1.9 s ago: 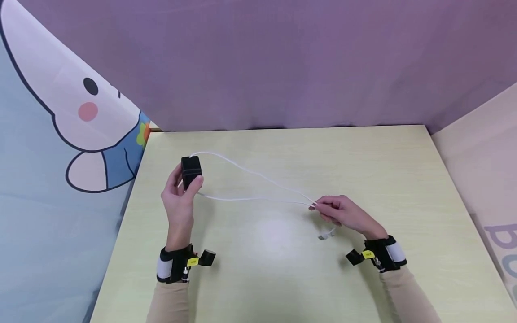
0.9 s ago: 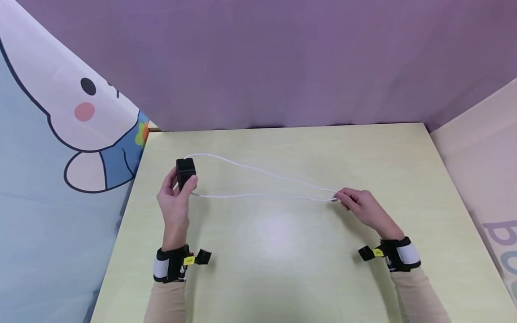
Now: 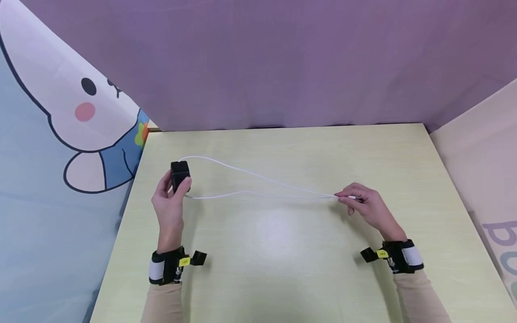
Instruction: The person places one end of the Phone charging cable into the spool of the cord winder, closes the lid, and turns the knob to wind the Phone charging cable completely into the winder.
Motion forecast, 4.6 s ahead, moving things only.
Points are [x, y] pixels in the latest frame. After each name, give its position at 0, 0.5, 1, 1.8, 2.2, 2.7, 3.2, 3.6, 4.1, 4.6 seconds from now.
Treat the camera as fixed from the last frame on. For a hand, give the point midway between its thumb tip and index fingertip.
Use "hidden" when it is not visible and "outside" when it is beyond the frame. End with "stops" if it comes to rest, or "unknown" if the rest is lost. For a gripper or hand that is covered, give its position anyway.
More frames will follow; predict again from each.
black cord winder: [180, 175] [180, 175] [181, 176] [183, 176] [186, 178] [188, 177] [208, 170] [239, 175] [275, 196] [284, 205]
white phone charging cable: [258, 177] [258, 172] [260, 175] [266, 173] [272, 174] [274, 174] [273, 175] [277, 171] [277, 170] [285, 173]
left hand: [177, 174] [178, 173] [179, 174] [180, 174] [182, 176] [185, 175] [207, 168] [239, 174] [274, 194] [283, 203]
right hand: [338, 199] [335, 201] [339, 197] [353, 190] [358, 190] [357, 190] [333, 183] [314, 182] [295, 185] [293, 186]

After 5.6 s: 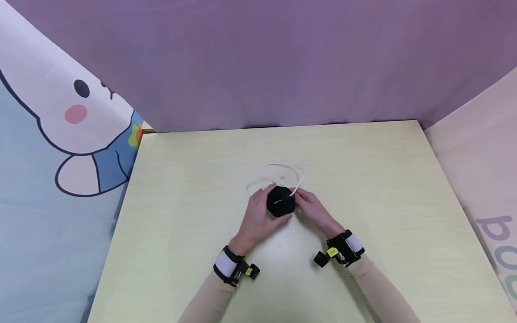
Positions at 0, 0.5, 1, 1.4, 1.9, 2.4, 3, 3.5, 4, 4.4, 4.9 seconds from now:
white phone charging cable: [279, 174] [276, 177] [268, 177] [270, 172] [268, 175] [269, 177] [280, 174] stops

